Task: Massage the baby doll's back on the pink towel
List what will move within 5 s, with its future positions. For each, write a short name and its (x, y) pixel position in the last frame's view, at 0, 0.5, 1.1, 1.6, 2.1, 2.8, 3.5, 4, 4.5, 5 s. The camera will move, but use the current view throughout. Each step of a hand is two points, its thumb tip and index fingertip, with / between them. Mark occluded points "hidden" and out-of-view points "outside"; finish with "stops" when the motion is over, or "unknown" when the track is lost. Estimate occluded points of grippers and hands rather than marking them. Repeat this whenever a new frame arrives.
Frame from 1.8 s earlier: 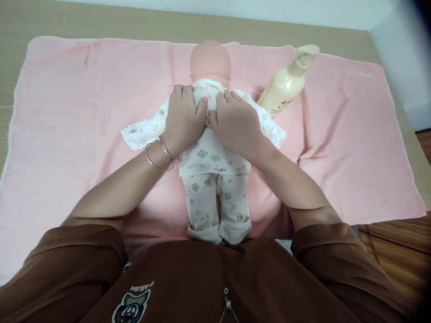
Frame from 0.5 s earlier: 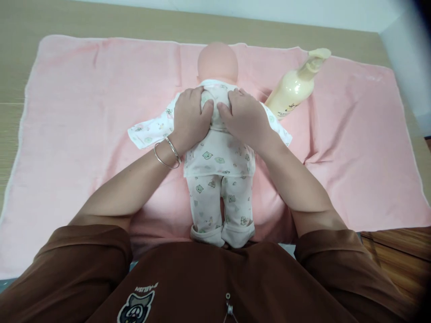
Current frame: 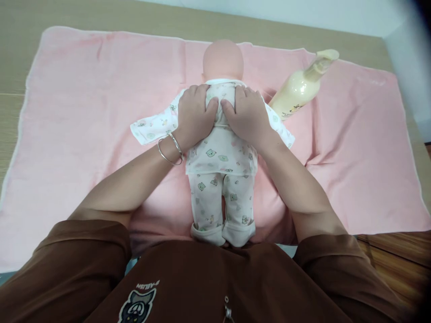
left hand: (219, 93)/(215, 91) (216, 97)/(216, 93) (218, 104)/(220, 103) (226, 104)/(225, 100) (219, 96)/(214, 92) (214, 100)/(213, 90) (213, 98)/(215, 98) (209, 102)/(213, 106) (215, 107)/(221, 100) (211, 100)/(213, 92)
right hand: (224, 99)/(231, 97) (222, 113)/(228, 95) (224, 113)/(227, 93) (232, 96)/(232, 92) (231, 99)/(228, 100) (224, 100)/(232, 96) (224, 112)/(223, 96) (222, 112)/(227, 96) (224, 102)/(233, 94) (221, 99)/(231, 100)

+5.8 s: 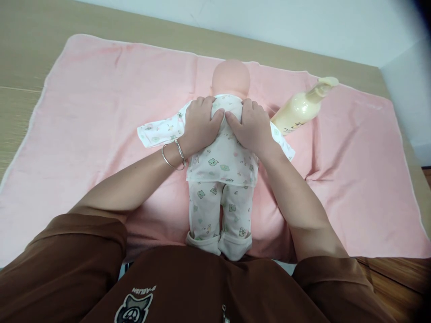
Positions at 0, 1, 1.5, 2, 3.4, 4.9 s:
left hand: (218, 111)/(219, 104) (217, 112)/(221, 114) (222, 118)/(229, 117) unknown
right hand: (227, 111)/(238, 112) (229, 121)/(232, 114) (230, 110)/(238, 105) (230, 115)/(232, 114) (228, 108)/(238, 113) (234, 110)/(236, 114)

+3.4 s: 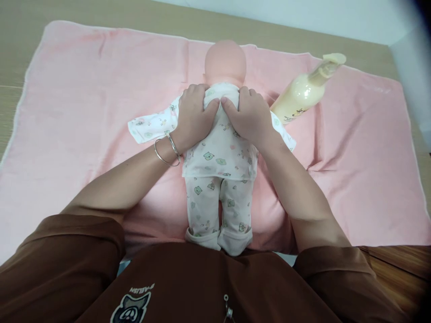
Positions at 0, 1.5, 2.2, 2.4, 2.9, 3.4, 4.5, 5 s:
left hand: (219, 92)/(215, 94) (220, 113)/(225, 105) (212, 105)/(217, 106) (214, 100)/(215, 102) (216, 99)/(214, 93) unknown
right hand: (223, 97)/(235, 102) (230, 99)/(233, 104) (225, 102)/(233, 102) (224, 105)/(229, 107) (223, 98)/(233, 102) (233, 95)/(229, 84) (222, 117)/(215, 95) (220, 147)/(210, 117)

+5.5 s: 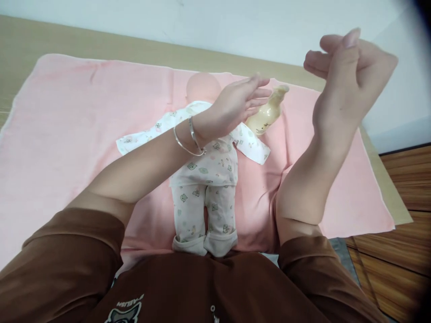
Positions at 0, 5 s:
left hand: (256, 76)/(270, 84) (231, 157)/(232, 149)

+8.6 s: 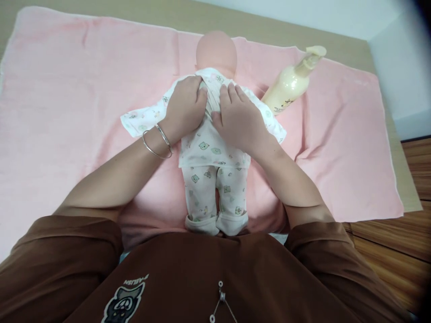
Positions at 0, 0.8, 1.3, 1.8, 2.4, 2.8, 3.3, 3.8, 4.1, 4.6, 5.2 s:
left hand: (207, 88)/(212, 95) (216, 96)/(214, 81) (219, 93)/(214, 90) (214, 89)/(210, 87) (214, 89)/(209, 87) (211, 86)/(208, 95) (212, 102)/(216, 101) (208, 94)/(212, 90) (209, 94)/(210, 89) (210, 95)/(212, 93) (207, 88)/(212, 98)
right hand: (216, 110)/(218, 89) (222, 93)/(225, 87) (222, 94)/(228, 92) (217, 99)/(222, 95) (216, 96)/(220, 94) (217, 99)/(223, 91) (222, 89)/(224, 92) (219, 93)/(223, 101) (217, 89)/(223, 96) (219, 89)/(225, 93) (220, 103)/(215, 97)

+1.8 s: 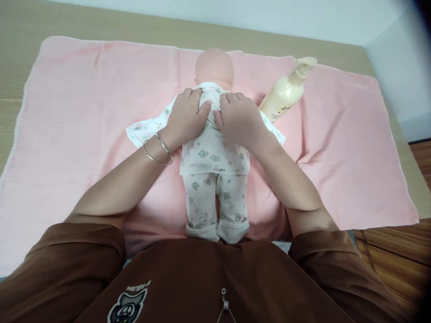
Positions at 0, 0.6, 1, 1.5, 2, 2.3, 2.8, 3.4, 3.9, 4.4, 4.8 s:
left hand: (213, 100)/(210, 98) (214, 100)/(209, 98) (210, 98)/(208, 105) (211, 112)/(216, 111) (207, 104)/(211, 100) (209, 104)/(210, 100) (209, 105)/(211, 103) (206, 99)/(211, 108) (205, 104)/(213, 109) (207, 110)/(216, 121) (209, 108)/(214, 109)
right hand: (216, 110)/(221, 105) (215, 107)/(219, 104) (216, 109)/(221, 102) (220, 100)/(223, 102) (217, 104)/(222, 111) (216, 100)/(222, 106) (218, 100)/(224, 103) (219, 113)/(214, 108) (219, 109)/(220, 109) (220, 107)/(221, 110) (218, 101)/(220, 107)

